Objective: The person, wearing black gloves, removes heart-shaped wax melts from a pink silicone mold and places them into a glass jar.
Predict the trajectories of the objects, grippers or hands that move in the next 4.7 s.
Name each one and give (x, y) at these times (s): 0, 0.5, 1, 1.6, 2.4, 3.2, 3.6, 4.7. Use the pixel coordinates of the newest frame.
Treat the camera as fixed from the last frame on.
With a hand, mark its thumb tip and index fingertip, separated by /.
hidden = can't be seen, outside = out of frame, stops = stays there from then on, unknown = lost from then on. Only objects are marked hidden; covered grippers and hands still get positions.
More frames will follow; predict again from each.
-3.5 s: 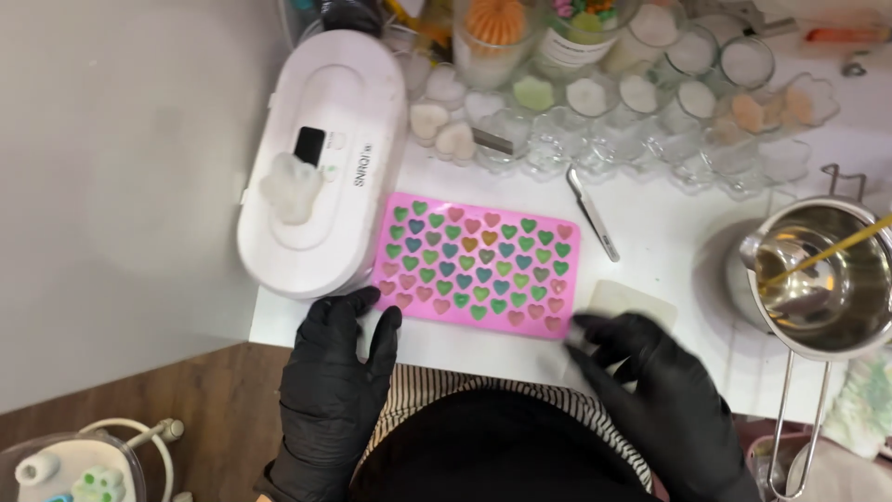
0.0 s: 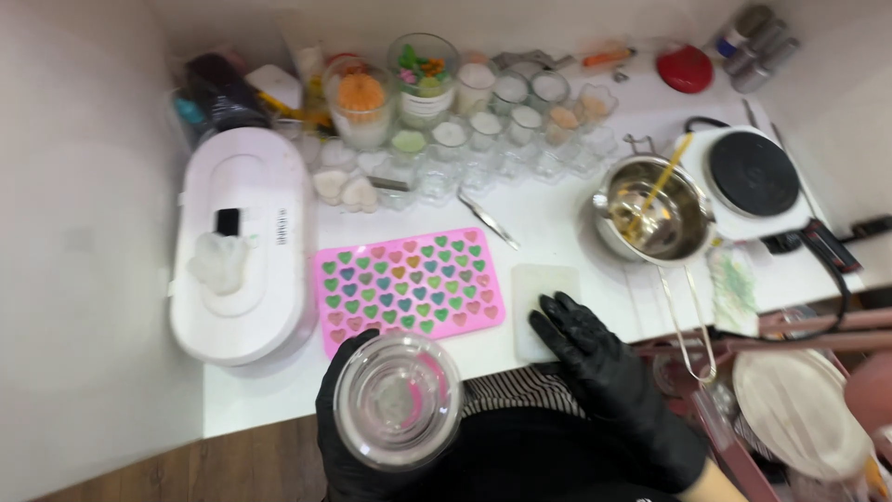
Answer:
clear glass jar: hidden hidden (392, 392) (393, 396) (427, 394) (375, 379) (391, 387) (618, 293)
glass jar lid with knob: hidden hidden (408, 371) (311, 258) (220, 202) stops
pink plastic scoop: hidden hidden (351, 418) (373, 443) (314, 461) (305, 351) (287, 308) (306, 275)
translucent white silicone pad: (545, 311) (283, 144) (246, 196) stops
right hand: (551, 363)/(545, 316) (313, 183)/(277, 138) (304, 330)/(263, 267) (247, 275)/(255, 224) (523, 273)/(491, 223) (338, 345)/(285, 337) (318, 298)/(271, 286) unknown

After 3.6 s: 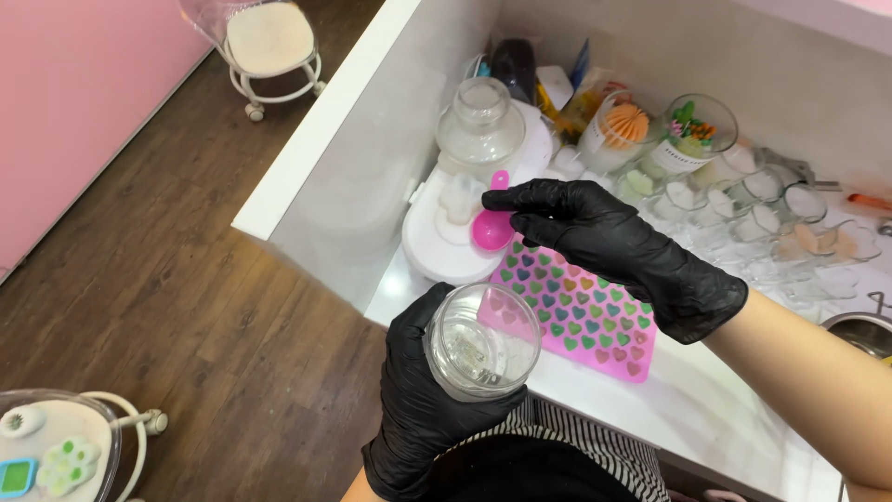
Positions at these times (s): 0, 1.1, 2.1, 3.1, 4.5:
pink silicone heart mold: (574, 307) (574, 307) (591, 290) (581, 322) (589, 325)
clear glass jar: (481, 343) (760, 377) (743, 369) stops
pink plastic scoop: (492, 223) (513, 204) stops
left hand: outside/(455, 442) (739, 439)/(752, 320) (503, 311)/(493, 297) (505, 356)/(498, 341) (514, 357)/(511, 341)

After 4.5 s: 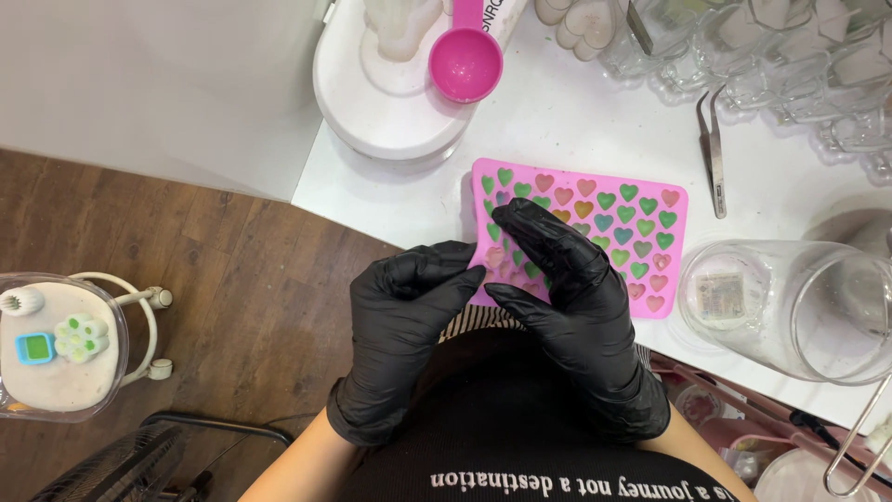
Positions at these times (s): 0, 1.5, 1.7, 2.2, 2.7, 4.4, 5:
pink silicone heart mold: (576, 237) (540, 231) (540, 231) (575, 225) (570, 224) (552, 236) (556, 240)
pink wax heart: (490, 273) (490, 273) (490, 273) (490, 273) (513, 261) hidden hidden
left hand: (472, 278)/(471, 257) (445, 292)/(436, 290) (443, 293)/(434, 279) (471, 279)/(466, 250) (490, 286)/(488, 265) (464, 276)/(443, 242) (471, 279)/(447, 245)
right hand: (495, 295)/(511, 215) (770, 291)/(754, 267) (787, 286)/(765, 254) (671, 335)/(686, 259) (517, 295)/(532, 231) unknown

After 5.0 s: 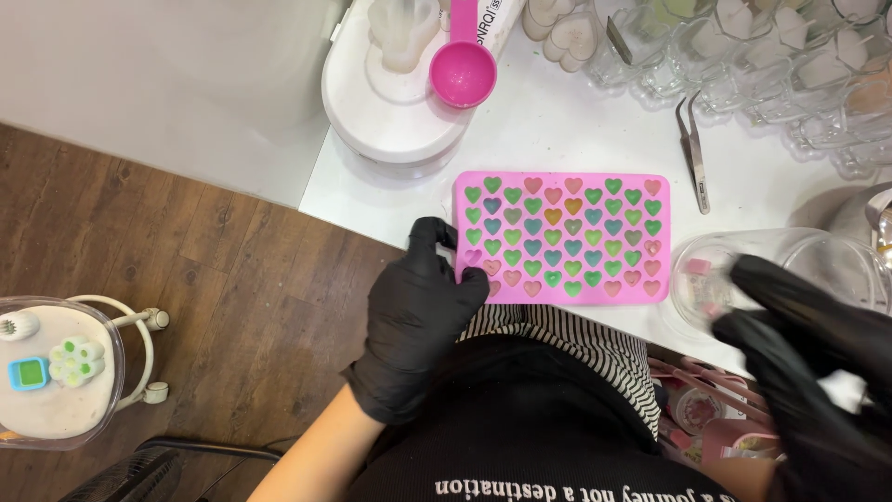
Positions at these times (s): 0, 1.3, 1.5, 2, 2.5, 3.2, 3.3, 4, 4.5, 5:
pink silicone heart mold: (562, 238) (561, 230) (571, 225) (552, 229) (551, 223) (586, 207) (594, 214) (587, 207) (578, 201) (577, 194)
pink wax heart: (492, 268) (714, 331) outside outside outside (789, 312) (763, 309) (763, 309) hidden hidden
pink wax heart: (493, 287) hidden hidden hidden hidden hidden hidden (526, 216) (657, 240) hidden
left hand: (483, 276)/(460, 244) (488, 271)/(468, 234) (509, 258)/(469, 209) (495, 248)/(465, 189) (480, 256)/(466, 194) (479, 232)/(464, 229) (493, 233)/(471, 238) (485, 226)/(470, 226) (497, 220)/(458, 201) (498, 213)/(480, 168)
right hand: (777, 325)/(783, 275) (732, 277)/(721, 233) outside/(851, 263) outside outside (586, 312)/(590, 244) (522, 273)/(538, 213) (516, 234)/(522, 197) (630, 262)/(673, 223) (768, 276)/(768, 263)

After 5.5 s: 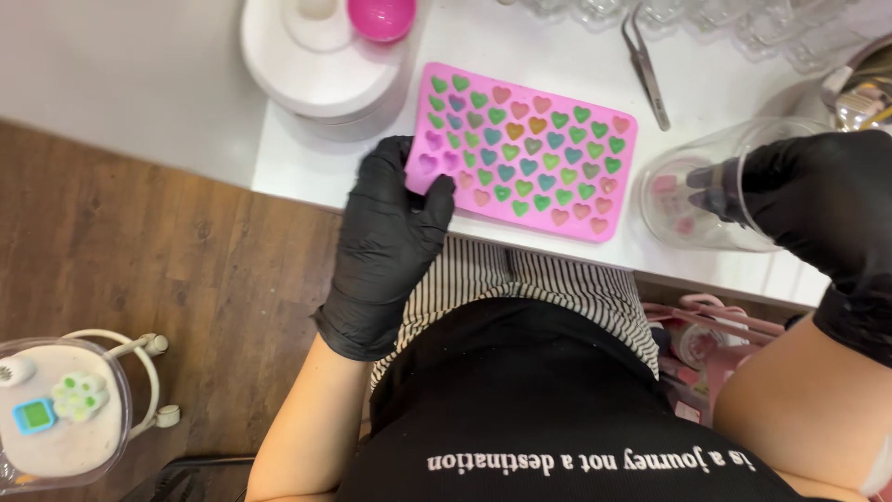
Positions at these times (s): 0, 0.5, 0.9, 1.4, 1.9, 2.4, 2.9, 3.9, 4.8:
pink silicone heart mold: (523, 152) (517, 152) (527, 112) (529, 104) (525, 97) (507, 102) (519, 105) (528, 85) (527, 93)
pink wax heart: (466, 180) (478, 166) (487, 155) (498, 142) (517, 122) (701, 150) hidden hidden hidden
pink wax heart: (481, 197) (481, 197) (481, 197) hidden hidden hidden hidden (503, 132) (747, 209)
left hand: (446, 183)/(419, 152) (450, 175)/(423, 144) (463, 158)/(452, 136) (475, 151)/(462, 137) (478, 145)/(474, 127) (467, 135)/(434, 118) (473, 145)/(454, 112) (471, 136)/(461, 96) (464, 134)/(420, 64)
right hand: (717, 189)/(712, 176) (565, 287)/(566, 234) (568, 198)/(555, 176) (496, 167)/(511, 115) (506, 140)/(517, 97) (634, 155)/(681, 101) (738, 222)/(749, 201) (496, 158)/(509, 88) (747, 220)/(751, 185)

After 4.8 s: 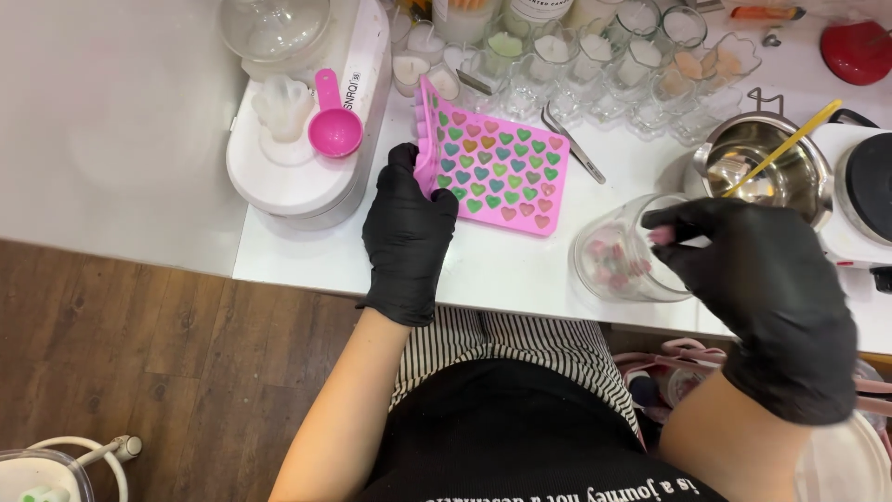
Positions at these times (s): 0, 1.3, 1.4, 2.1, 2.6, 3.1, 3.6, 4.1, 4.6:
pink silicone heart mold: (492, 165) (485, 155) (485, 154) (481, 147) (472, 164) (474, 160) (481, 167) (475, 155) (475, 151)
pink wax heart: (509, 213) hidden hidden (538, 190) (688, 172) hidden hidden hidden hidden
pink wax heart: (527, 209) (527, 209) (527, 209) (527, 209) (527, 209) (527, 209) (533, 204) (537, 200) (548, 192)
left hand: (446, 197)/(408, 148) (514, 208)/(466, 155) (511, 206)/(468, 151) (498, 201)/(473, 154) (501, 207)/(470, 171) (483, 208)/(464, 198) (516, 219)/(501, 192) (507, 210)/(503, 209) (511, 210)/(508, 193)
right hand: (669, 246)/(668, 220) (521, 233)/(540, 182) (522, 229)/(539, 178) (518, 200)/(526, 172) (670, 179)/(689, 158) (642, 182)/(650, 161) (629, 213)/(646, 201) (529, 228)/(544, 181) (528, 209)/(539, 172)

